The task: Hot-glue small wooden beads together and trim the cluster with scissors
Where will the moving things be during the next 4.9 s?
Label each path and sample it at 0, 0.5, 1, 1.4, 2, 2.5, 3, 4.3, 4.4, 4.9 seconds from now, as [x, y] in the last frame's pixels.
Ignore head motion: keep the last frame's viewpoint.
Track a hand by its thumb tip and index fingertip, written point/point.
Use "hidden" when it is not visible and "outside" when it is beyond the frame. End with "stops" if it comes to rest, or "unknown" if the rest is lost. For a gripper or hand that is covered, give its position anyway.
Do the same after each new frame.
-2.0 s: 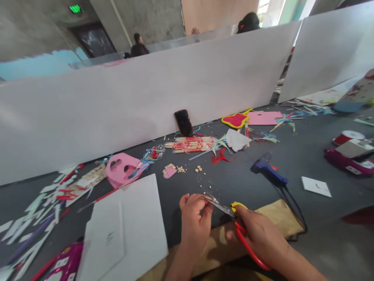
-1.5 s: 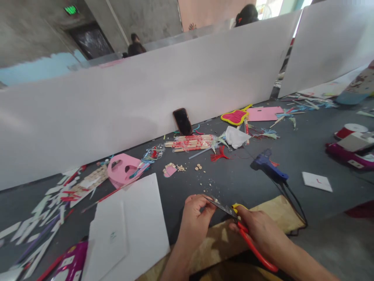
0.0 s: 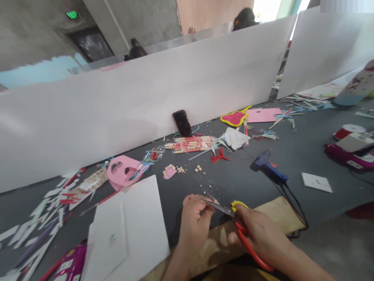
left hand: [211, 202]/[218, 209] [210, 203]/[217, 207] [211, 205]/[217, 216] [212, 206]/[217, 210] [210, 202]/[215, 211] [211, 204]/[215, 209] [211, 206]/[215, 215] [207, 201]/[213, 212] [206, 202]/[211, 208] [210, 204]/[214, 215]
right hand: [233, 229]/[233, 215] [230, 224]/[233, 216] [232, 228]/[233, 220] [230, 225]/[236, 225] [228, 235]/[234, 229] [227, 231]/[234, 235] [231, 241]/[235, 228] [225, 224]/[230, 226] [226, 222]/[230, 223] [228, 231]/[230, 217]

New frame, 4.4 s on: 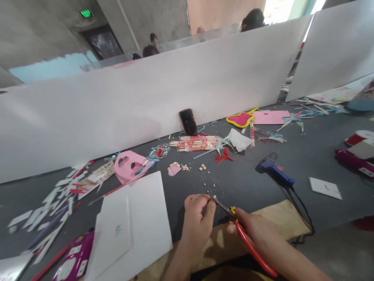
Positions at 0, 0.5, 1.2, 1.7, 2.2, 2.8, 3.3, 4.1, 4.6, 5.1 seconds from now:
left hand: [211, 199]/[216, 206] [215, 201]/[218, 213] [212, 198]/[217, 208] [214, 201]/[219, 209] [210, 196]/[215, 208] [215, 202]/[217, 217] [213, 196]/[215, 209] [214, 196]/[218, 205] [212, 197]/[216, 209] [209, 196]/[213, 206]
right hand: [229, 221]/[233, 223] [231, 230]/[233, 216] [230, 223]/[234, 218] [235, 227]/[235, 215] [227, 218]/[233, 221] [238, 228]/[234, 217] [229, 218]/[235, 224] [233, 219]/[237, 217] [234, 221]/[236, 216] [232, 215]/[234, 218]

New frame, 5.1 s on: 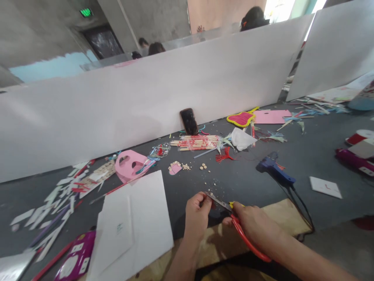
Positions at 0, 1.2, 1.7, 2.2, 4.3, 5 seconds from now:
red and yellow handled scissors: [234, 215] [236, 212] [236, 214] [232, 214] [249, 182] [249, 182]
left hand: [210, 195]/[214, 205] [214, 193]/[218, 199] [213, 194]/[217, 211] [212, 192]/[215, 201] [159, 226]/[162, 223] [205, 179]/[207, 181]
right hand: [233, 214]/[235, 217] [227, 210]/[235, 221] [229, 222]/[235, 217] [229, 214]/[232, 216] unknown

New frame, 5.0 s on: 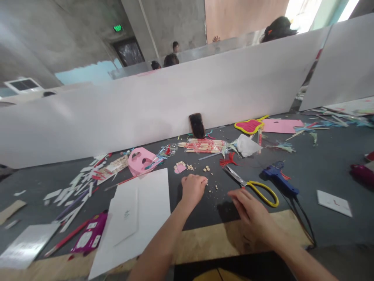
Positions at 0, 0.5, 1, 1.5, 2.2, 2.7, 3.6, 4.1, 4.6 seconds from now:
left hand: [206, 181]/[208, 183] [200, 181]/[203, 181] [205, 186]/[206, 187] [196, 185]/[203, 182] [212, 188]/[215, 191] [250, 224]/[254, 221] [184, 179]/[184, 169] [198, 175]/[195, 165] [192, 171]/[190, 173]
right hand: [236, 200]/[227, 196] [210, 179]/[209, 173] [219, 180]/[217, 179] [220, 188]/[218, 191] [259, 206]/[250, 200] [243, 206]/[228, 197] [271, 207]/[265, 205] [258, 208]/[254, 200] [267, 197]/[262, 193]

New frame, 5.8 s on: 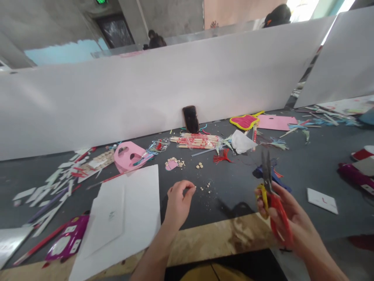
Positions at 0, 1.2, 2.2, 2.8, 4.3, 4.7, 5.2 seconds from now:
red and yellow handled scissors: [270, 195] [239, 194] [207, 204] [194, 205] [247, 201] [236, 215] [235, 216]
small wooden bead piece: [195, 187] hidden hidden hidden [200, 201] [194, 195] [198, 196]
left hand: [193, 187]/[195, 188] [218, 222]/[228, 226] [198, 200]/[195, 204] [186, 202]/[184, 206] [203, 201]/[201, 202] [196, 196]/[195, 193] [197, 196]/[198, 201]
right hand: [267, 204]/[263, 183] [259, 186]/[235, 175] [248, 205]/[240, 179] [249, 201]/[246, 176] [230, 210]/[240, 180] [232, 223]/[229, 197] [230, 229]/[227, 202]

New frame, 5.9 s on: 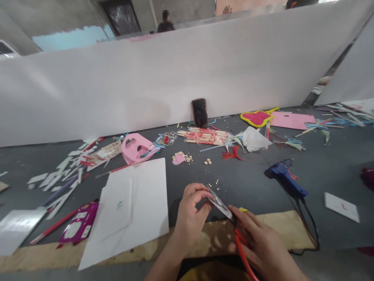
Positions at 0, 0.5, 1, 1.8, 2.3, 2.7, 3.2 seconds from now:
red and yellow handled scissors: [237, 225] [238, 226] [249, 224] [267, 206] [284, 205] [277, 207] [272, 209]
small wooden bead piece: [211, 197] [213, 198] [229, 189] hidden hidden hidden hidden
left hand: [208, 199]/[213, 199] [214, 201]/[216, 202] [207, 198]/[209, 196] [202, 193]/[207, 188] [208, 182]/[212, 185] [209, 180]/[214, 182] [211, 185]/[213, 186]
right hand: [231, 238]/[227, 208] [234, 238]/[227, 211] [242, 227]/[235, 208] [256, 203]/[262, 187] [268, 204]/[277, 190] [264, 206]/[273, 191] [261, 207]/[269, 191]

